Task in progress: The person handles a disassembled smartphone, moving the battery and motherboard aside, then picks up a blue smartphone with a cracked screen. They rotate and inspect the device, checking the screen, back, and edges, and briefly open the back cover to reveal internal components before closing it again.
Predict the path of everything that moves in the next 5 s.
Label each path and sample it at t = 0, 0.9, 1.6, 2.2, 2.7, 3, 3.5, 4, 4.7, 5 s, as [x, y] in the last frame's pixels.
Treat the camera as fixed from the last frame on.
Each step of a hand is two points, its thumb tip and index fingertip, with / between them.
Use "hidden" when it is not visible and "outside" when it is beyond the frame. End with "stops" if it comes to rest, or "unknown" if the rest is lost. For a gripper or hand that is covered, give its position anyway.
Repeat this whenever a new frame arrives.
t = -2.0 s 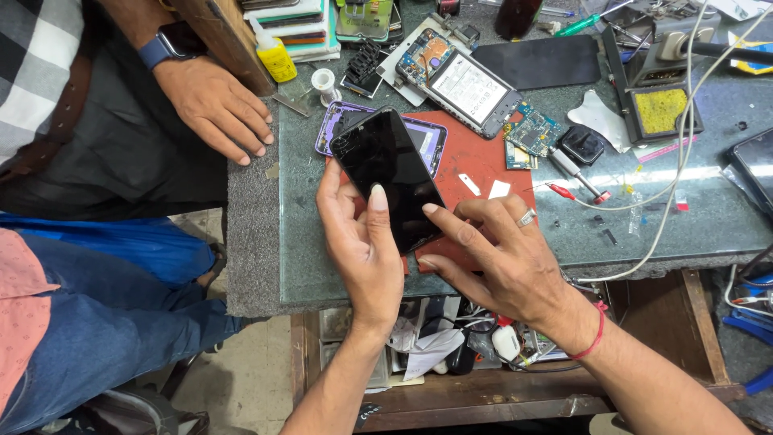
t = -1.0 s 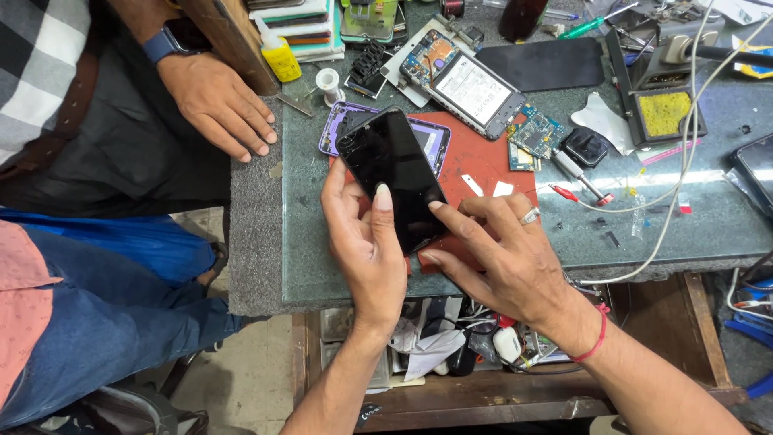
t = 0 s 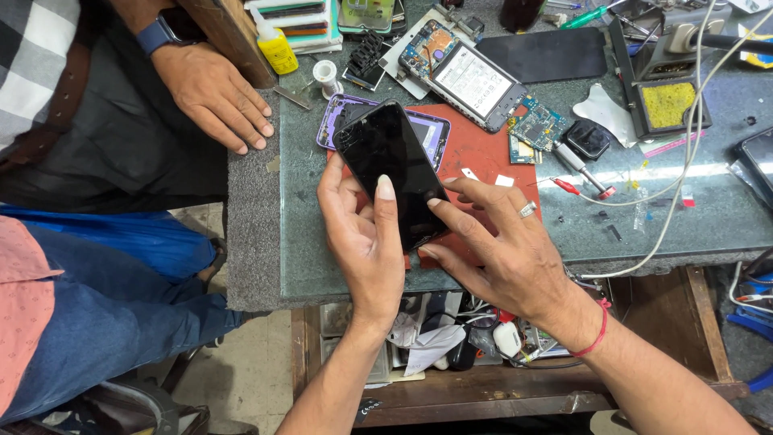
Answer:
blue smartphone with cracked screen: [393, 174] [393, 172] [412, 167] [406, 185] [401, 183] [407, 179] stops
left hand: [384, 187]/[346, 150] [379, 184]/[344, 144] [410, 184]/[339, 127] [430, 206]/[411, 152] [427, 204]/[374, 132] [415, 201]/[349, 127] [417, 202]/[341, 129] [421, 200]/[344, 130] stops
right hand: [430, 255]/[435, 200] [430, 253]/[435, 199] [458, 222]/[467, 201] [461, 236]/[466, 207] [450, 231]/[451, 197] [453, 226]/[452, 192] [454, 221]/[452, 189] stops

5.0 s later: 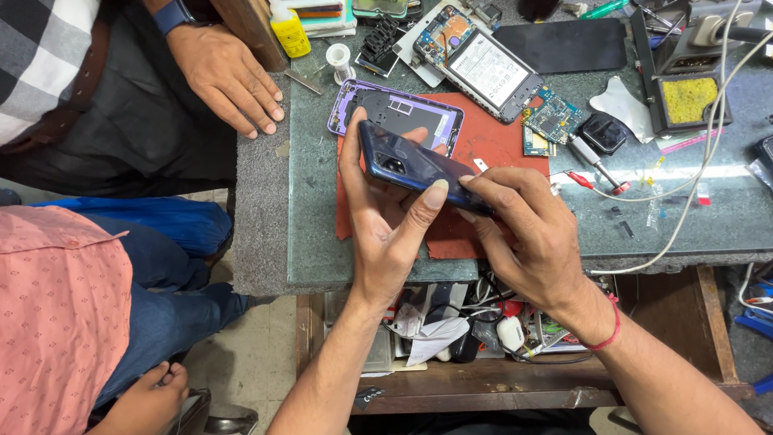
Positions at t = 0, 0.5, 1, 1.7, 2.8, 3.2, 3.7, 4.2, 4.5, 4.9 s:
blue smartphone with cracked screen: [423, 168] [423, 169] [425, 168] [427, 169] [437, 171] [431, 177] [464, 185] [459, 186] [459, 187] [474, 210]
left hand: [439, 191]/[357, 116] [427, 183]/[360, 113] [423, 182]/[361, 121] [425, 186]/[361, 119] [413, 189]/[435, 154] [440, 211]/[430, 134] [478, 243]/[448, 139] [474, 241]/[448, 141] [475, 245]/[447, 144] [477, 272]/[457, 164]
right hand: [471, 213]/[469, 179] [470, 212]/[471, 180] [474, 209]/[473, 178] [476, 206]/[473, 178] [498, 203]/[487, 159] [462, 254]/[460, 180] [461, 268]/[469, 186] [459, 270]/[469, 190] [461, 269]/[468, 190] [470, 267]/[468, 181]

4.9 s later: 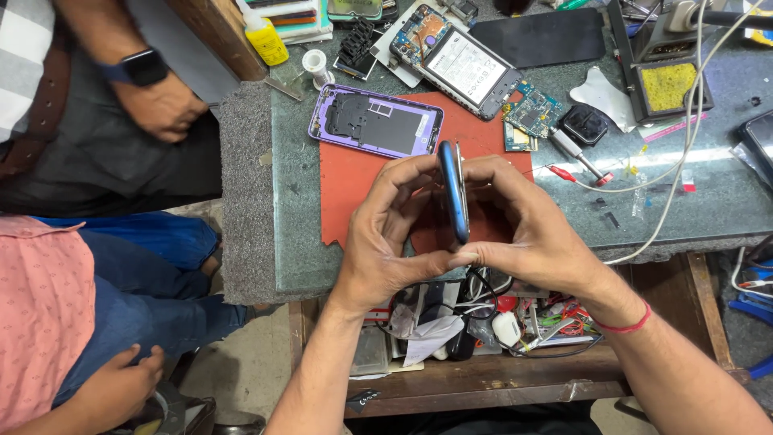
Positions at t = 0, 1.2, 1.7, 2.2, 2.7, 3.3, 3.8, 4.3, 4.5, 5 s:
blue smartphone with cracked screen: [457, 205] [452, 224] [470, 232] [454, 221] [439, 201] [421, 176] [424, 159] [413, 172] [416, 174] [439, 195]
left hand: [461, 267]/[437, 160] [456, 250]/[462, 184] [469, 264]/[473, 195] [451, 238]/[458, 183] [425, 222]/[444, 165] [366, 184]/[423, 172] [396, 201]/[366, 121] [447, 209]/[350, 136] [454, 216]/[353, 140] [483, 238]/[393, 156]
right hand: [456, 263]/[450, 177] [482, 243]/[543, 164] [483, 246]/[530, 178] [480, 236]/[520, 172] [482, 221]/[538, 127] [458, 225]/[459, 195] [464, 210]/[467, 187] [486, 209]/[461, 191] [478, 204]/[486, 190] [477, 206]/[501, 171]

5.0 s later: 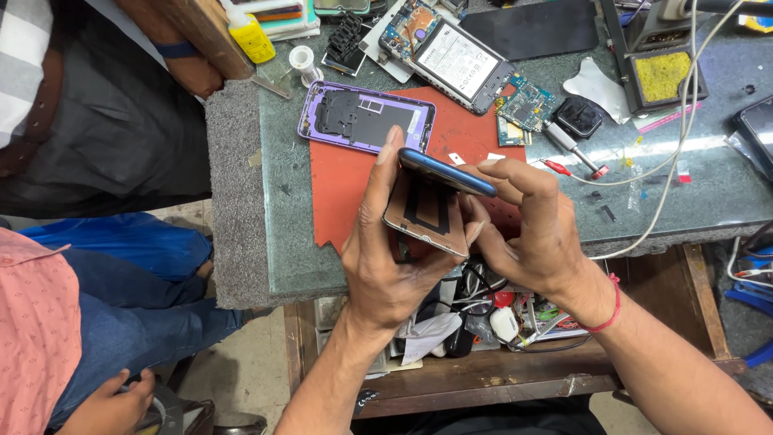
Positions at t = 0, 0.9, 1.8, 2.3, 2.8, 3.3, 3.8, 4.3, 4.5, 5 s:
blue smartphone with cracked screen: [435, 191] [445, 174] [463, 151] [412, 191] [380, 178] [380, 175] [383, 174] stops
left hand: [480, 234]/[388, 151] [482, 232]/[395, 151] [479, 228]/[401, 158] [469, 219]/[362, 138] [324, 169]/[394, 128] [326, 169]/[395, 125] [328, 169]/[392, 122] [328, 168]/[391, 121] [329, 168]/[390, 128] [325, 171]/[396, 124]
right hand: [475, 201]/[498, 165] [477, 193]/[491, 151] [485, 173]/[506, 125] [478, 201]/[455, 171] [432, 250]/[424, 215] [430, 246]/[431, 220] [430, 244]/[417, 227] [442, 234]/[415, 225] [444, 236]/[414, 225] [437, 242]/[413, 223]

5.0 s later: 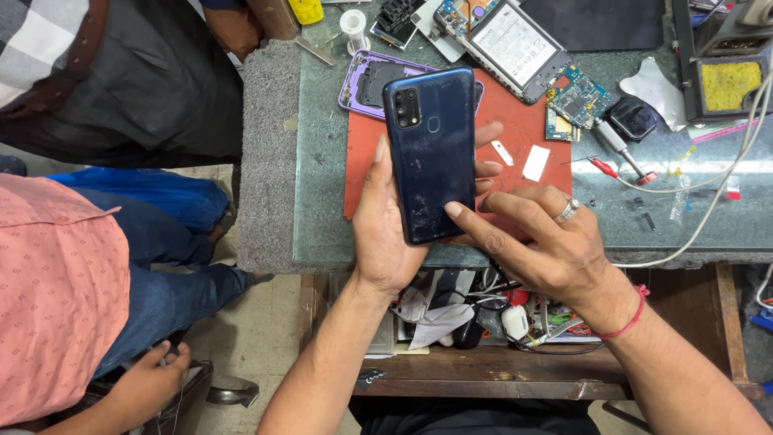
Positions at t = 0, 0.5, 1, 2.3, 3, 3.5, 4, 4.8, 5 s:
blue smartphone with cracked screen: [431, 155] [429, 159] [425, 165] [398, 154] [406, 151] [418, 159] [415, 160] [427, 161] [418, 167]
black smartphone with green clock display: hidden hidden hidden hidden hidden hidden hidden [675, 294] outside
left hand: [372, 143]/[448, 103] [374, 141]/[451, 114] [428, 148]/[446, 142] [372, 133]/[408, 118] [384, 136]/[385, 120] [379, 135]/[399, 116] [338, 138]/[408, 97] [459, 179]/[404, 92] [490, 197]/[419, 94]
right hand: [471, 230]/[453, 208] [472, 229]/[450, 206] [470, 231]/[448, 210] [478, 226]/[486, 209] unknown

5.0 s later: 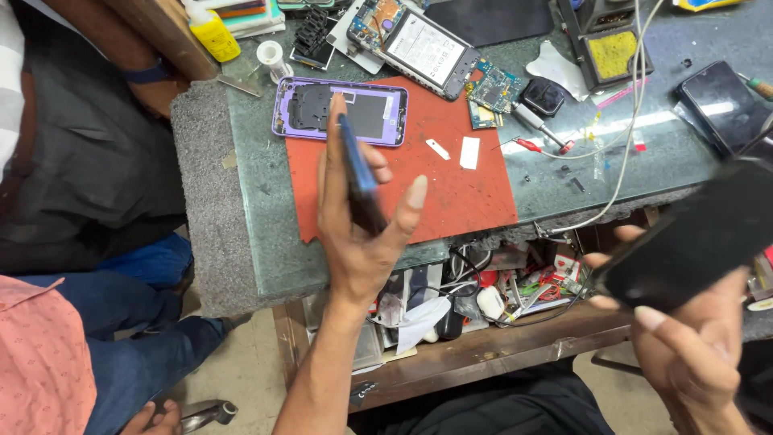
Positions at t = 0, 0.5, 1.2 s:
blue smartphone with cracked screen: [361, 178] [387, 178] [375, 184]
black smartphone with green clock display: [698, 232] [709, 257] [726, 248]
left hand: [426, 192]/[341, 110] [441, 207]/[380, 129] [162, 395]/[190, 396]
right hand: [650, 318]/[681, 223] [674, 291]/[700, 232] [676, 290]/[768, 235]

